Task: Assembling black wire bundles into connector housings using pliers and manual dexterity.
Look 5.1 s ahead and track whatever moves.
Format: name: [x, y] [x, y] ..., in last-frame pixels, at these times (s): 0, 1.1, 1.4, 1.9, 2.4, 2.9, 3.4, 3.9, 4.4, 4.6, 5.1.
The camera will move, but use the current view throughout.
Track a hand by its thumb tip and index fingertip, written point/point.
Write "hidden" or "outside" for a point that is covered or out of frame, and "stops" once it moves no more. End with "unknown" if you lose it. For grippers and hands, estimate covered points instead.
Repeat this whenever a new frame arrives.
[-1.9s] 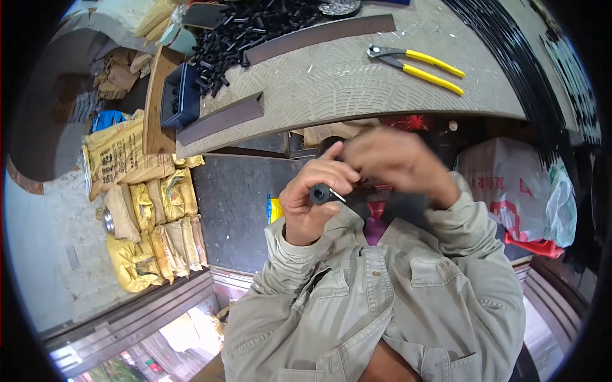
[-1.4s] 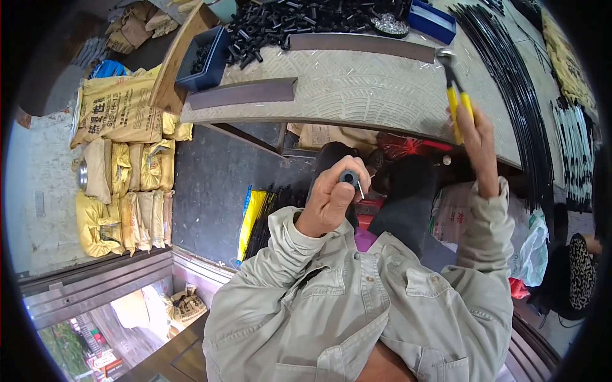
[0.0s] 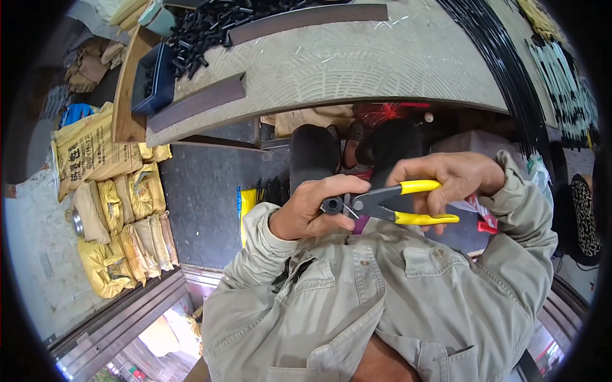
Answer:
yellow-handled end-cutting pliers: [397, 203] [396, 215] [380, 175] [386, 75] outside outside [382, 51] [396, 92] [384, 86] [397, 91] [372, 147]
black rib bundle with round connector: [332, 205] [341, 207] [332, 186] [304, 156] [292, 142] [277, 150] [310, 139] [320, 159] [332, 161] [345, 165] [286, 165]
left hand: [353, 246]/[361, 185] [355, 247]/[375, 193] [360, 218]/[354, 161] [297, 165]/[323, 130] [284, 147]/[319, 125] [268, 154]/[302, 138] [305, 145]/[333, 129] [306, 165]/[340, 147] [324, 171]/[349, 150] [341, 176]/[358, 155] [269, 178]/[306, 152]
right hand: [435, 212]/[394, 197] [440, 226]/[404, 209] [411, 182]/[404, 162] [384, 113]/[378, 107] outside outside [336, 145]/[341, 126] [337, 169]/[347, 158] [358, 166]/[360, 158] [367, 172]/[368, 164] [388, 159]/[382, 146]

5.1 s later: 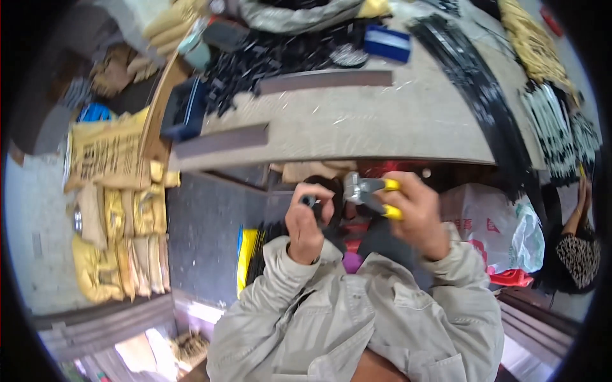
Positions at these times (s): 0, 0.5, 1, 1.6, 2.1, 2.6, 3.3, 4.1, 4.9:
yellow-handled end-cutting pliers: [375, 194] [367, 203] [369, 206] [384, 212] [404, 140] [425, 105] stops
black rib bundle with round connector: [310, 202] [316, 209] [317, 208] [327, 209] [180, 267] [274, 226] hidden hidden hidden
bundle of loose black wire ribs: hidden hidden hidden hidden hidden hidden [476, 79] [515, 69] hidden
left hand: [299, 209]/[324, 194] [309, 217]/[333, 201] [316, 215]/[334, 191] [325, 216]/[348, 201] [125, 295]/[141, 264] [268, 210]/[262, 201] [351, 218]/[351, 198] [354, 215]/[354, 205] [352, 219]/[351, 210]
right hand: [387, 204]/[383, 193] [392, 203]/[373, 176] [399, 215]/[389, 201] [409, 232]/[402, 220] [408, 156]/[404, 140] [443, 124]/[445, 109] [469, 89]/[472, 90] [515, 72]/[519, 74] unknown

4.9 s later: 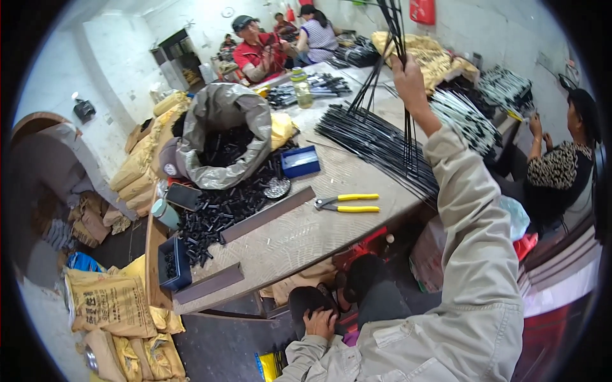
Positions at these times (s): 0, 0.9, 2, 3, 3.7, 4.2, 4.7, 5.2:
bundle of loose black wire ribs: [402, 72] [337, 151] [353, 169] [304, 188] [290, 193] [306, 183] [323, 181] [324, 178]
single black wire rib: hidden hidden hidden [313, 170] [386, 153] hidden hidden hidden
left hand: [335, 317]/[332, 311] [348, 160]/[330, 146] [245, 160]/[276, 164] [295, 163]/[303, 167] [282, 165]/[296, 165] [299, 163]/[308, 158] [317, 164]/[329, 152] [318, 161]/[326, 147]
right hand: [392, 56]/[397, 58] [333, 162]/[340, 159] [352, 156]/[342, 169] [321, 194]/[322, 195] [399, 120]/[393, 120] [321, 191]/[313, 169] [331, 185]/[330, 187] [340, 178]/[338, 186]

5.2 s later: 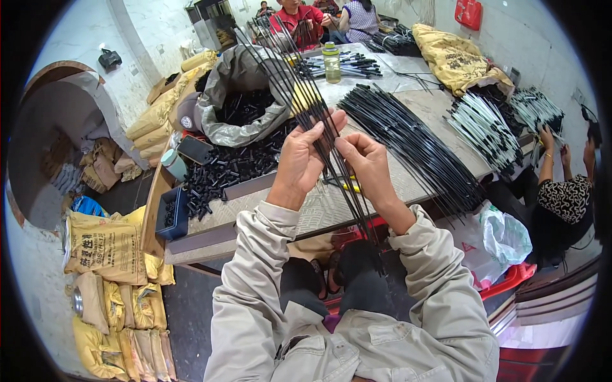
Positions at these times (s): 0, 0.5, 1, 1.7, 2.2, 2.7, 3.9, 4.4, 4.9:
bundle of loose black wire ribs: [323, 138] [278, 139] [269, 154] [265, 207] [259, 177] [259, 207] [272, 221] [269, 201] [270, 209]
left hand: [319, 120]/[331, 108] [287, 127]/[290, 117] [277, 146]/[279, 133] [274, 217]/[278, 205] [259, 193]/[264, 158] [242, 181]/[239, 157] [257, 247]/[251, 207] [282, 236]/[279, 204] [274, 246]/[276, 208]
right hand: [339, 141]/[338, 149] [353, 70]/[358, 76] [298, 182]/[286, 190] [285, 235]/[275, 242] [284, 222]/[275, 225] [276, 227]/[265, 236] [288, 264]/[283, 265] [302, 242]/[302, 239] [282, 137]/[280, 142]

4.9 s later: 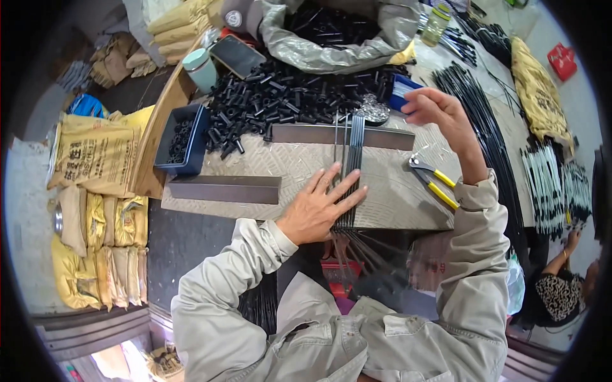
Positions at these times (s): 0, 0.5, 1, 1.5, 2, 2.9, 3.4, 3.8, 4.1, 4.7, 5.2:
bundle of loose black wire ribs: [350, 181] [356, 175] [357, 170] [357, 180] [370, 187] [371, 184] [374, 179] [371, 182] [369, 184] [370, 182] [366, 180]
thin silver wire pin: hidden hidden hidden [422, 73] [383, 118] [386, 119] [385, 117] [380, 120] [379, 121] [378, 119] [372, 117]
left hand: [336, 230]/[365, 188] [344, 217]/[368, 180] [341, 198]/[367, 173] [347, 209]/[368, 175] [378, 238]/[380, 186] [381, 240]/[382, 181] [383, 241]/[384, 180] [380, 241]/[380, 180] [377, 245]/[379, 181] [376, 245]/[380, 183] [374, 244]/[374, 179]
right hand: [420, 97]/[408, 98] [387, 65]/[386, 71] [422, 88]/[420, 86] [432, 83]/[430, 82] [398, 120]/[391, 116] [404, 121]/[397, 117] [400, 118]/[394, 116] [395, 119]/[391, 117] [395, 119]/[390, 117] [392, 118]/[388, 116] [388, 116]/[382, 114]

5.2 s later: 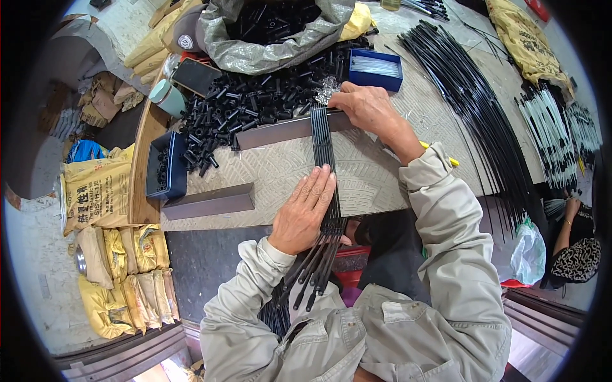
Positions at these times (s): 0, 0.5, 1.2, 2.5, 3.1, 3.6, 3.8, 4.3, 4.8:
bundle of loose black wire ribs: [326, 178] [350, 164] [372, 152] [433, 211] [389, 171] [367, 171] [366, 170] [331, 156] [356, 155]
left hand: [348, 241]/[333, 175] [366, 226]/[353, 164] [385, 220]/[377, 159] [410, 211]/[417, 165] [390, 209]/[397, 164] [370, 212]/[377, 162] [370, 215]/[372, 161] [344, 211]/[343, 162] [361, 206]/[367, 157]
right hand: [342, 103]/[337, 103] [354, 101]/[350, 95] [392, 93]/[389, 84] [427, 262]/[426, 262] [413, 263]/[413, 263] [397, 262]/[396, 259] [395, 260]/[395, 256] [425, 112]/[422, 104] [395, 55]/[392, 54]

